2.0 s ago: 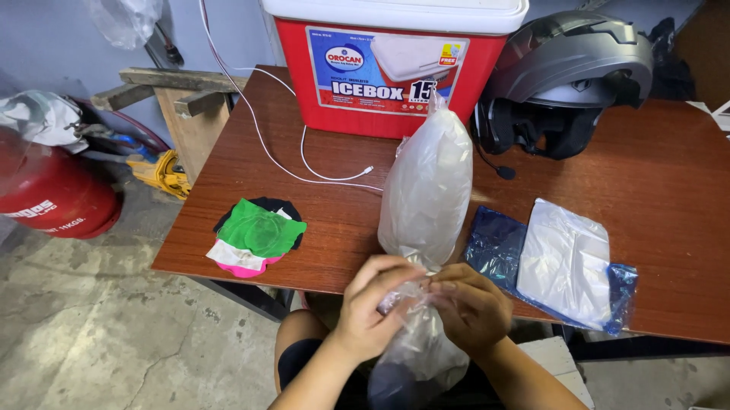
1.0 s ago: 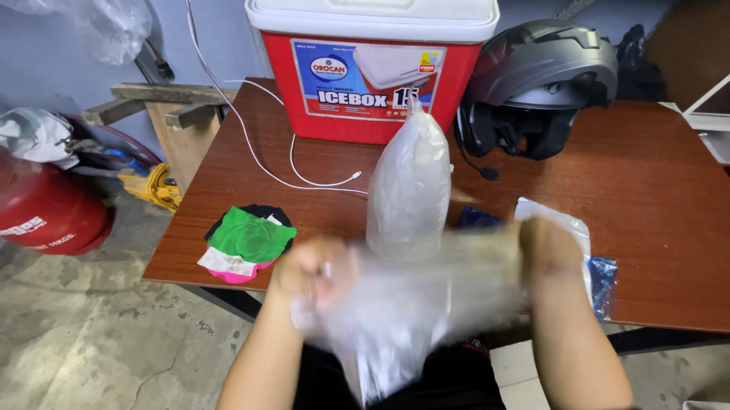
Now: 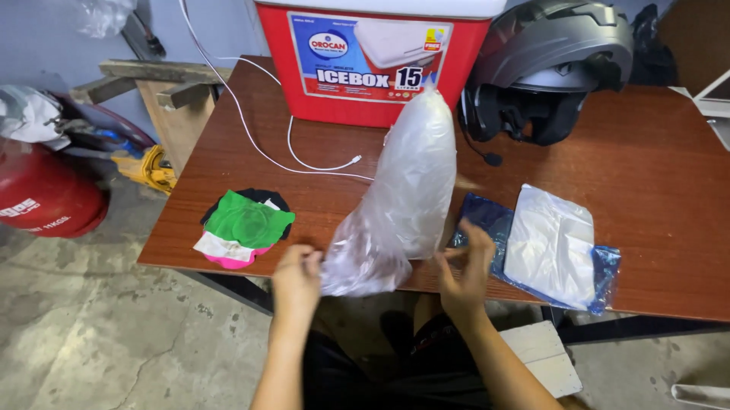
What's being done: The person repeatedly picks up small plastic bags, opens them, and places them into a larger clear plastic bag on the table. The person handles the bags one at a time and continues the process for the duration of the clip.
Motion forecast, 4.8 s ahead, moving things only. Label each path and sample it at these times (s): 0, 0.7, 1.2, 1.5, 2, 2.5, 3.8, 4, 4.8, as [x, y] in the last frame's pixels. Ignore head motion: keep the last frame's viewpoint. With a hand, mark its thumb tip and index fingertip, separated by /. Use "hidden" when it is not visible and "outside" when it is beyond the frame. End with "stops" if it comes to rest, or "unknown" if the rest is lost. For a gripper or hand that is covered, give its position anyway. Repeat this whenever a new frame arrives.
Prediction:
small clear plastic bag: [359, 262] [339, 361] [361, 370] [361, 356] [357, 309] [364, 317] [410, 175] [417, 170] [415, 169]
left hand: [315, 256]/[314, 250] [335, 286]/[327, 270] [384, 311]/[370, 261] [391, 306]/[376, 281] [333, 277]/[343, 264] [385, 269]/[382, 269] [380, 241]/[354, 206] [392, 254]/[388, 238] [394, 285]/[398, 278]
right hand: [434, 258]/[458, 227] outside [411, 293]/[421, 299] [398, 282]/[413, 278] [401, 276]/[400, 263] [404, 264]/[400, 234] [423, 249]/[449, 207] [408, 261]/[448, 222] [566, 284]/[555, 260]

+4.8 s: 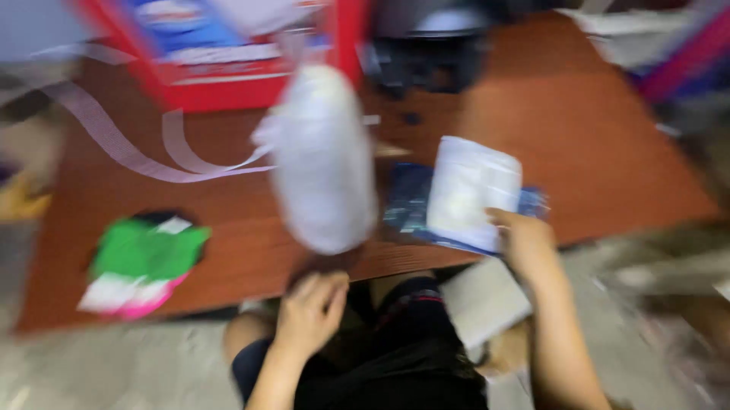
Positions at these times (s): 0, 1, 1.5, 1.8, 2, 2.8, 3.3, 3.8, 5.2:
small clear plastic bag: hidden hidden [464, 189] [436, 256] [404, 282] [337, 310] [341, 328] [344, 354] [347, 328]
left hand: [331, 286]/[334, 277] [449, 264]/[447, 260] [434, 183]/[434, 185] [405, 227]/[405, 221] [363, 230]/[368, 224] [325, 285]/[329, 292] [334, 293]/[330, 265] [285, 319]/[302, 317] [287, 343]/[294, 332]
right hand: [502, 233]/[488, 212] [486, 239]/[486, 210] [447, 243]/[458, 227] [451, 312]/[462, 227] [411, 261]/[414, 243] [351, 291]/[348, 260] [342, 277]/[332, 258] [340, 294]/[337, 262] [428, 283]/[426, 294]

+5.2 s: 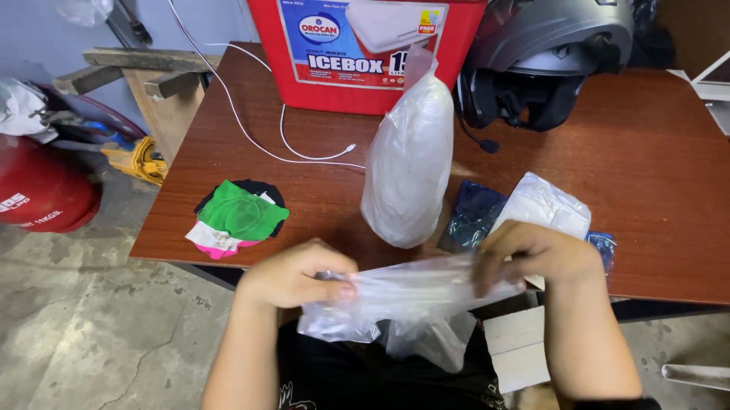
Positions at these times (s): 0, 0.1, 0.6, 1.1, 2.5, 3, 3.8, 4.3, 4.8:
small clear plastic bag: [411, 294] [423, 282] [406, 179] [418, 169] [413, 159] stops
small clear plastic bag: hidden hidden hidden [359, 251] [325, 354] [331, 349] [349, 331] [351, 312] [351, 310]
left hand: [356, 296]/[361, 291] [333, 267]/[343, 271] [378, 218]/[372, 205] [333, 242]/[330, 245] [378, 312]/[380, 300] [382, 282]/[384, 264] [383, 276]/[386, 276] [356, 263]/[359, 260] [381, 277]/[381, 274]
right hand: [491, 271]/[486, 283] [506, 215]/[496, 212] [446, 221]/[440, 179] [443, 251]/[453, 227] [390, 307]/[395, 301] [383, 274]/[385, 244] [392, 278]/[412, 228] [402, 263]/[419, 213] [391, 269]/[407, 243]

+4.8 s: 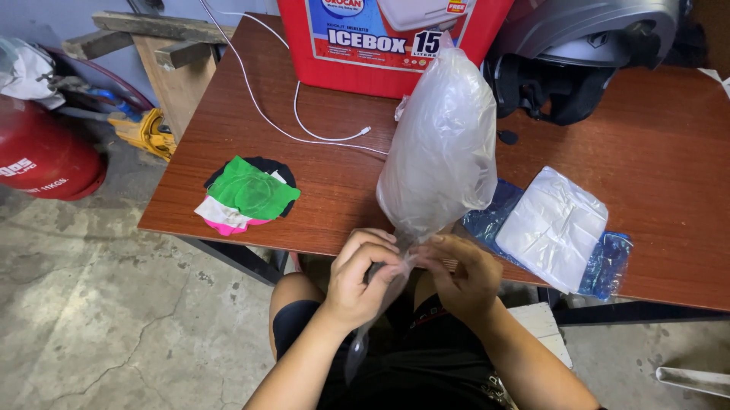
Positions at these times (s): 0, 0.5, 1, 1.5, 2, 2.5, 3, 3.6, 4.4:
small clear plastic bag: [382, 296] [393, 292] [433, 182] [430, 151] [431, 144] stops
small clear plastic bag: hidden hidden hidden hidden hidden [555, 219] [530, 196] [437, 289] [352, 332]
left hand: [399, 264]/[399, 261] [360, 263]/[362, 245] [337, 108]/[413, 75] [386, 212]/[368, 178] [380, 232]/[378, 208] [515, 259]/[517, 245] [517, 211]/[510, 217] [400, 282]/[386, 294] [359, 270]/[364, 258]
right hand: [408, 257]/[426, 231] [463, 254]/[460, 259] [539, 145]/[527, 96] [438, 231]/[473, 183] [515, 231]/[520, 207] [558, 241]/[548, 230] [504, 252]/[510, 232] [430, 269]/[421, 231] [372, 260]/[354, 221]

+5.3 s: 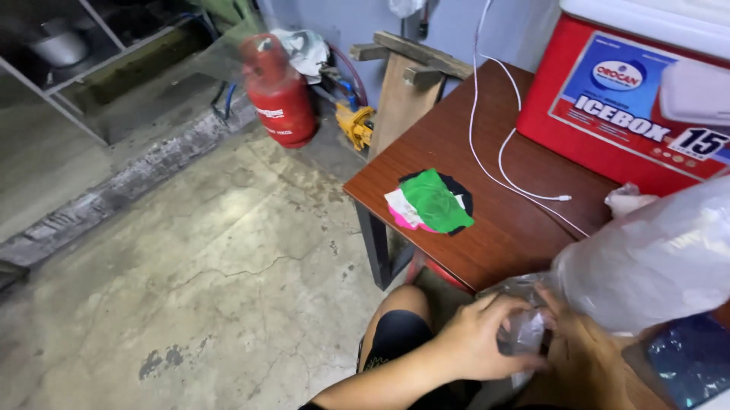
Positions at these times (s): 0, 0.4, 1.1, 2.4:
small clear plastic bag: [522, 330] [508, 348] [516, 349] [626, 289]
left hand: [541, 366]/[526, 308] [510, 306]/[513, 304] [499, 290]/[492, 306] [585, 219]/[591, 204]
right hand: [556, 316]/[543, 290] [539, 310]/[538, 297] [555, 307]/[548, 303] outside

